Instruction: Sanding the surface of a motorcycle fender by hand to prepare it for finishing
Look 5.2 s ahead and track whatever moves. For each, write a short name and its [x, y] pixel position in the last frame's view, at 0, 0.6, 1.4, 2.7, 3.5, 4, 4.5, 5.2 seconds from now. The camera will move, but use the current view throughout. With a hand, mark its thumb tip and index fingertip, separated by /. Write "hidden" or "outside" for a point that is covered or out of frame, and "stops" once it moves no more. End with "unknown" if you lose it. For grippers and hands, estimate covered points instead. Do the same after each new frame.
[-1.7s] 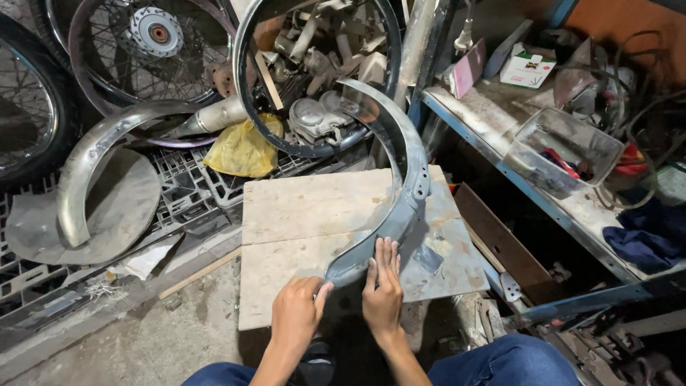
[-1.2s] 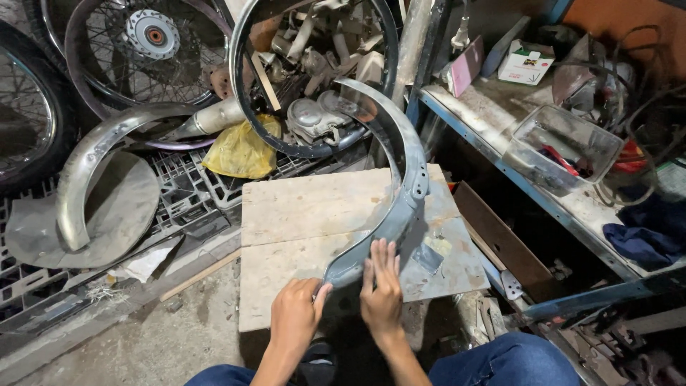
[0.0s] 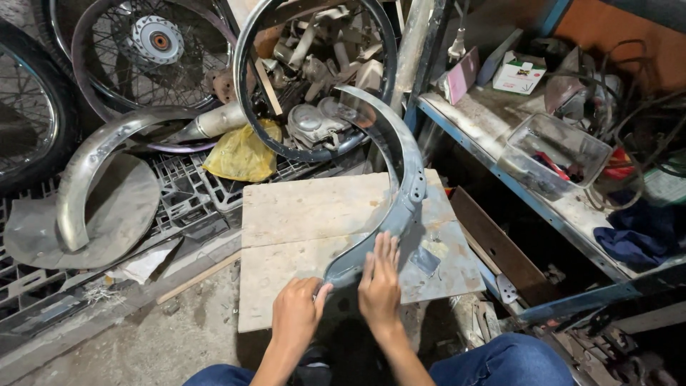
right hand: [371, 255]/[381, 233] [381, 235]/[391, 217] [371, 259]/[382, 236] [373, 252]/[383, 231] [372, 256]/[382, 235] [377, 248]/[388, 228] [389, 222]/[398, 206] [385, 228]/[395, 211]

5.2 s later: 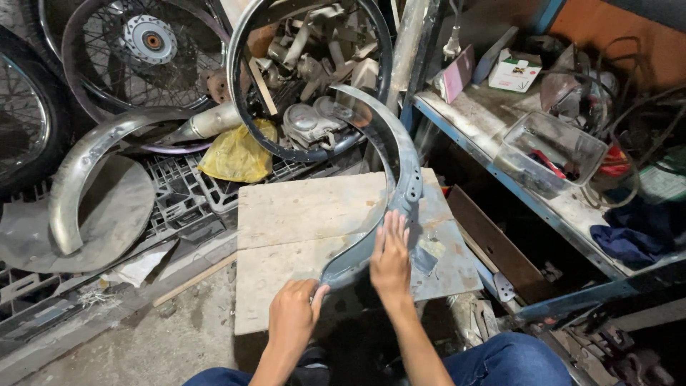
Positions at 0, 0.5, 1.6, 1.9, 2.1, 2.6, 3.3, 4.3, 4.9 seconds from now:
small dark piece of sandpaper: hidden hidden [346, 254] [372, 229] [367, 235] [382, 225] [379, 228] [344, 258] [364, 244]
right hand: [380, 227]/[391, 210] [379, 231]/[389, 214] [340, 280]/[345, 255] [367, 247]/[375, 226] [358, 255]/[367, 233] [375, 241]/[384, 222] [372, 247]/[380, 226] [341, 284]/[345, 259] [359, 269]/[361, 244]

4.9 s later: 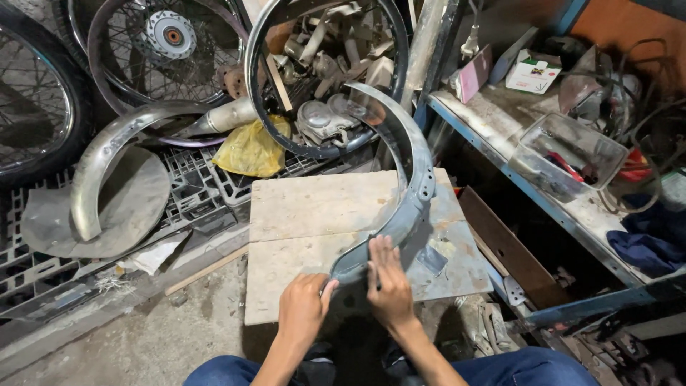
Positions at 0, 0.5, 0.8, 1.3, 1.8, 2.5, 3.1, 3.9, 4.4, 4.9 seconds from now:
small dark piece of sandpaper: [374, 240] [390, 230] [352, 260] [376, 238] [383, 234] [387, 234] [373, 241] [391, 235] [385, 242] [350, 267]
right hand: [369, 265]/[371, 240] [387, 252]/[388, 230] [355, 283]/[351, 261] [376, 260]/[376, 239] [384, 254]/[385, 233] [389, 253]/[389, 232] [377, 263]/[377, 242] [391, 255]/[394, 234] [388, 262]/[389, 241] [359, 291]/[349, 270]

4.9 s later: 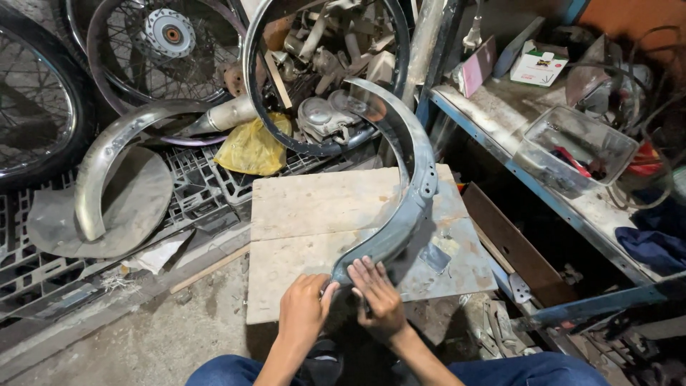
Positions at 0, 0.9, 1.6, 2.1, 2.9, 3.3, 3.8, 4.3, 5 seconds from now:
small dark piece of sandpaper: [352, 266] [384, 239] [361, 249] [378, 239] [367, 246] [367, 249] [341, 266] [335, 272] [336, 275]
right hand: [360, 290]/[350, 269] [385, 259]/[387, 238] [363, 269]/[364, 247] [382, 261]/[382, 239] [371, 267]/[371, 246] [379, 269]/[373, 248] [350, 289]/[342, 267] [345, 297]/[335, 275] [344, 297]/[337, 275]

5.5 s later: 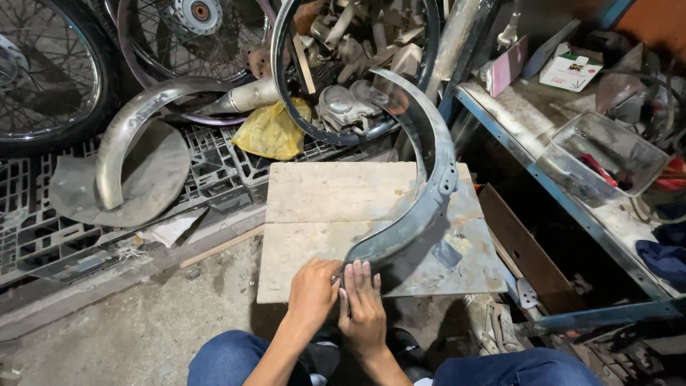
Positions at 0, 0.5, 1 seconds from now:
left hand: [339, 281]/[343, 268] [336, 284]/[336, 281] [336, 283]/[340, 272]
right hand: [344, 292]/[348, 268] [343, 284]/[351, 259] [346, 281]/[354, 255]

